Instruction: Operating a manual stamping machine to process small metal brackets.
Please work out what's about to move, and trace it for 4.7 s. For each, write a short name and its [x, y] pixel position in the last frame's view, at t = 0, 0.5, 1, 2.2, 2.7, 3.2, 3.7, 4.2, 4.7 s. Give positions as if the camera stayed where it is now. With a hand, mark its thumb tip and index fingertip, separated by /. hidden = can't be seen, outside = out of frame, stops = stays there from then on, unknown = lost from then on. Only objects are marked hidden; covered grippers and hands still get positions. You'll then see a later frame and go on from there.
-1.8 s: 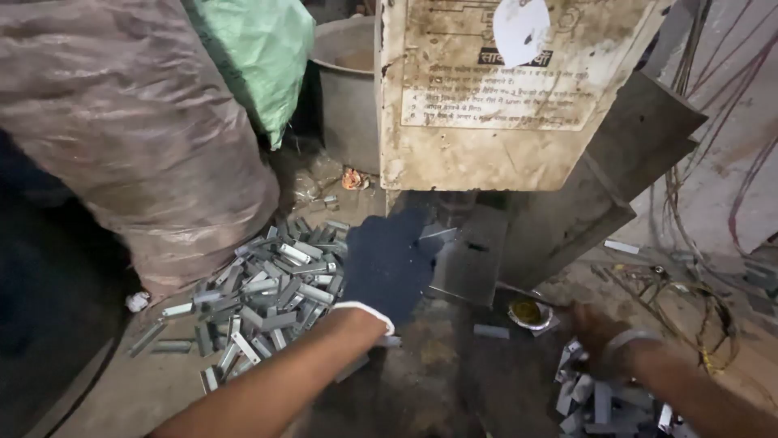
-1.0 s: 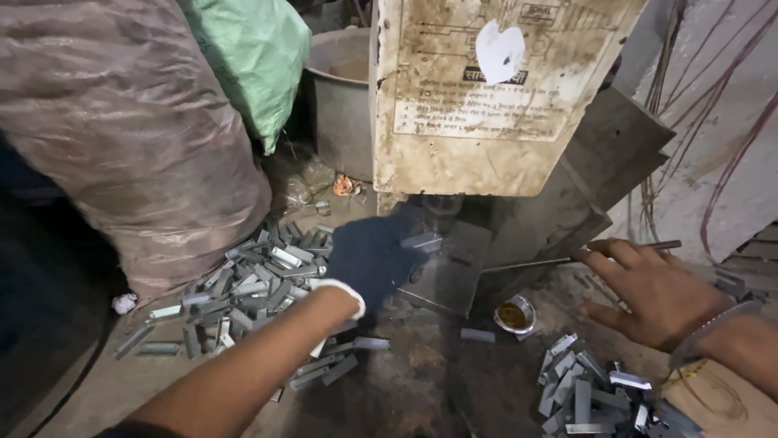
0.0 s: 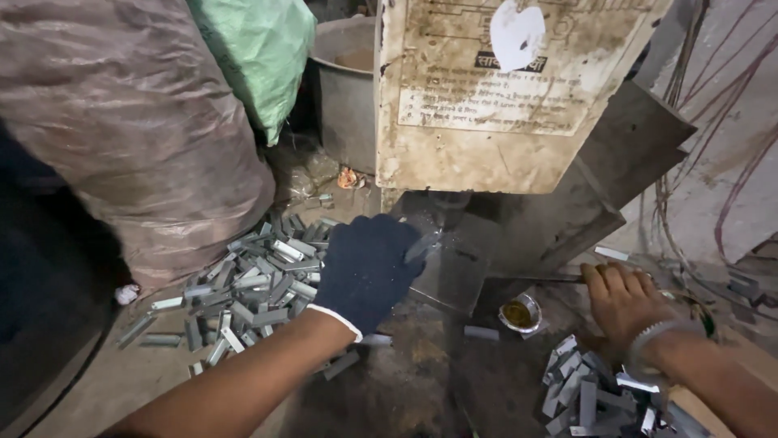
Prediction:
long metal lever rod: [576, 280] [569, 283] [545, 289] [606, 252] [606, 252] [606, 252] [606, 252] [574, 282] [551, 292]
small metal bracket: [422, 246] [422, 236] [424, 232] [425, 245] [336, 244] hidden hidden hidden hidden
small metal bracket: hidden hidden hidden hidden hidden [436, 417] [419, 243] [430, 236] [427, 230]
left hand: [422, 263]/[411, 248] [405, 232]/[410, 223] [407, 225]/[421, 207] [426, 255]/[418, 241] [337, 253]/[338, 254] [434, 367]/[437, 355] [410, 256]/[415, 240] [418, 243]/[421, 224] [415, 232]/[428, 206]
right hand: [578, 337]/[588, 261] [576, 347]/[580, 271] [549, 356]/[559, 275] outside unknown

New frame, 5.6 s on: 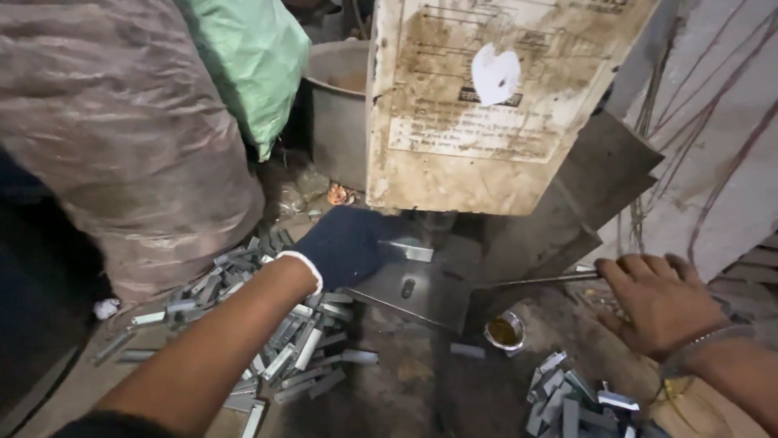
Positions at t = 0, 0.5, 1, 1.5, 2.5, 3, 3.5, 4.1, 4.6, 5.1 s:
long metal lever rod: [574, 277] [573, 282] [571, 283] [558, 303] [547, 307] [523, 321] [528, 318] [571, 278] stops
small metal bracket: [411, 249] [420, 266] [413, 280] [423, 268] [412, 256] [414, 250] [412, 248] [403, 255] [348, 226] [417, 269]
left hand: [398, 254]/[409, 229] [413, 282]/[406, 274] [405, 281]/[401, 275] [413, 278]/[410, 262] [394, 250]/[392, 233] [389, 239]/[399, 223] [398, 242]/[404, 221] [402, 266]/[386, 245] [336, 215]/[340, 218] [419, 276]/[411, 258]
right hand: [603, 323]/[604, 272] [578, 338]/[574, 267] [576, 338]/[572, 270] [563, 364]/[566, 282] [558, 360]/[575, 291] [531, 360]/[547, 309] [550, 369]/[553, 319] [596, 341]/[585, 270] [578, 336]/[571, 269] [592, 321]/[599, 260]

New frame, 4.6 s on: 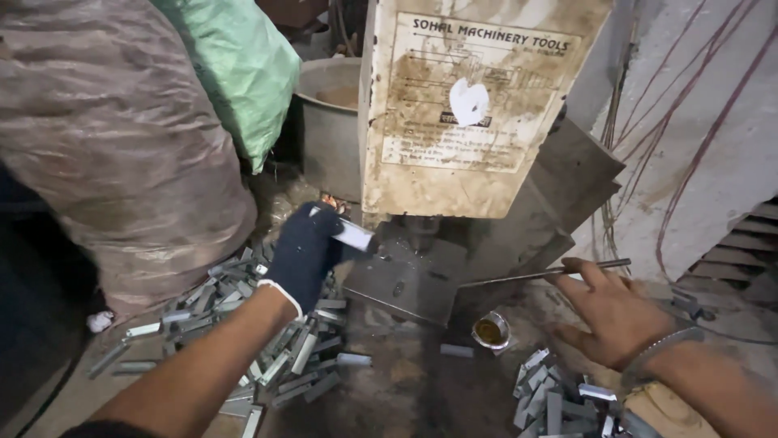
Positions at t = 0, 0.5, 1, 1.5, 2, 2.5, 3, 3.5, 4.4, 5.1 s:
long metal lever rod: [545, 274] [549, 276] [547, 279] [531, 304] [514, 316] [503, 324] [545, 277] [550, 280] [555, 278] [558, 278]
small metal bracket: [346, 231] [410, 269] [416, 264] [412, 257] [408, 253] [407, 254] [423, 269] [407, 261] [414, 268] [410, 270]
left hand: [335, 220]/[339, 223] [413, 276]/[404, 259] [424, 278]/[405, 269] [403, 260]/[398, 247] [392, 249]/[397, 234] [395, 251]/[401, 233] [433, 279]/[423, 271] [392, 264]/[398, 248] [416, 284]/[405, 269] [404, 282]/[401, 266]
right hand: [557, 327]/[550, 267] [570, 314]/[575, 259] [566, 314]/[576, 270] [534, 356]/[559, 295] [512, 371]/[535, 332] [515, 369]/[521, 334] [564, 302]/[589, 273] [570, 302]/[589, 273] [559, 302]/[586, 274] [573, 293]/[597, 271]

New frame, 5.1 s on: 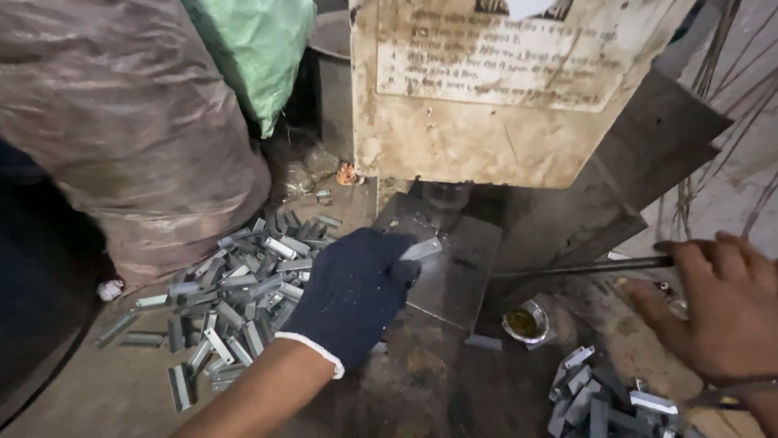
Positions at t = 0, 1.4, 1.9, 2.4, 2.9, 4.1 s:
long metal lever rod: [614, 265] [544, 314] [611, 264] [614, 267] stops
small metal bracket: [421, 251] [427, 235] [424, 236] [426, 240] [429, 242] [423, 235]
left hand: [411, 266]/[410, 245] [414, 247]/[410, 239] [406, 248]/[406, 222] [420, 259]/[413, 235] [411, 255]/[410, 244] [396, 228]/[397, 221]
right hand: [634, 285]/[670, 258] [557, 364]/[577, 326] [652, 279]/[684, 258] [647, 285]/[686, 259] [650, 284]/[683, 274] [648, 280]/[678, 274]

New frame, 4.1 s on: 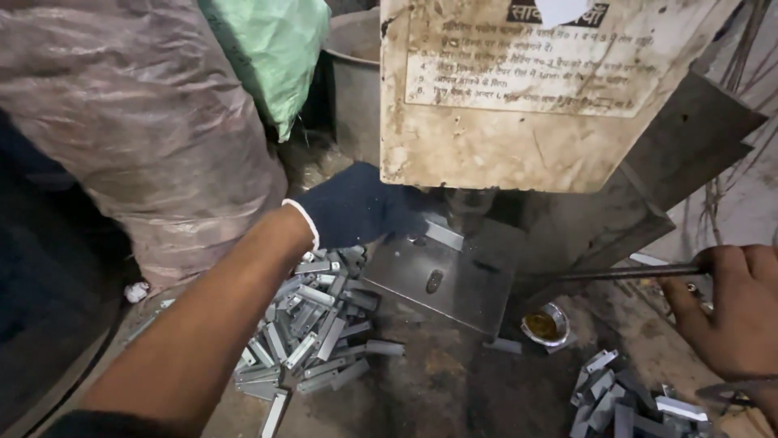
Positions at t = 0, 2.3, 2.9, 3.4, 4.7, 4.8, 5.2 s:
long metal lever rod: [638, 271] [643, 260] [643, 260] [643, 260] [643, 260] [641, 269] [617, 295]
small metal bracket: hidden hidden hidden [523, 376] [438, 257] [446, 253] [449, 249]
left hand: [414, 226]/[415, 220] [296, 302]/[284, 280] unknown

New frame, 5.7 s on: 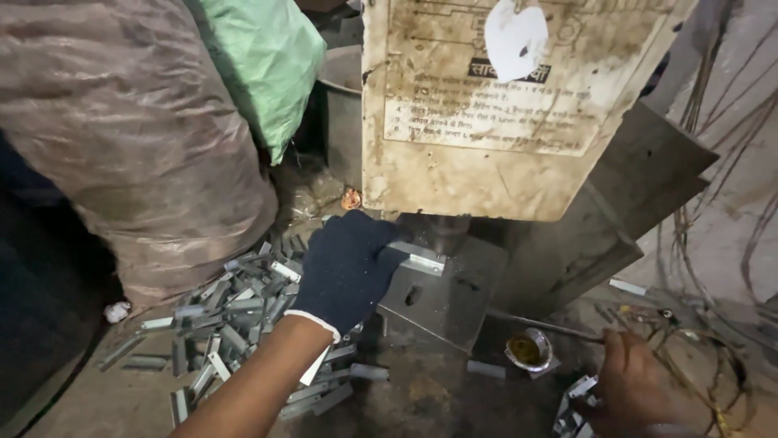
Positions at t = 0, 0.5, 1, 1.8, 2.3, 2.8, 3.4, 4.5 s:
long metal lever rod: [563, 338] [541, 349] [614, 308] [604, 309] [605, 306] [603, 308] [600, 317] [626, 297]
small metal bracket: [419, 258] [424, 266] [422, 266] [419, 274] [420, 265] [440, 280] [424, 271] [443, 299]
left hand: [398, 252]/[397, 237] [405, 261]/[414, 241] [409, 270]/[410, 261] [407, 282]/[407, 267] [409, 263]/[401, 258] [406, 282]/[393, 285] [399, 267]/[413, 244] [380, 300]/[386, 284]

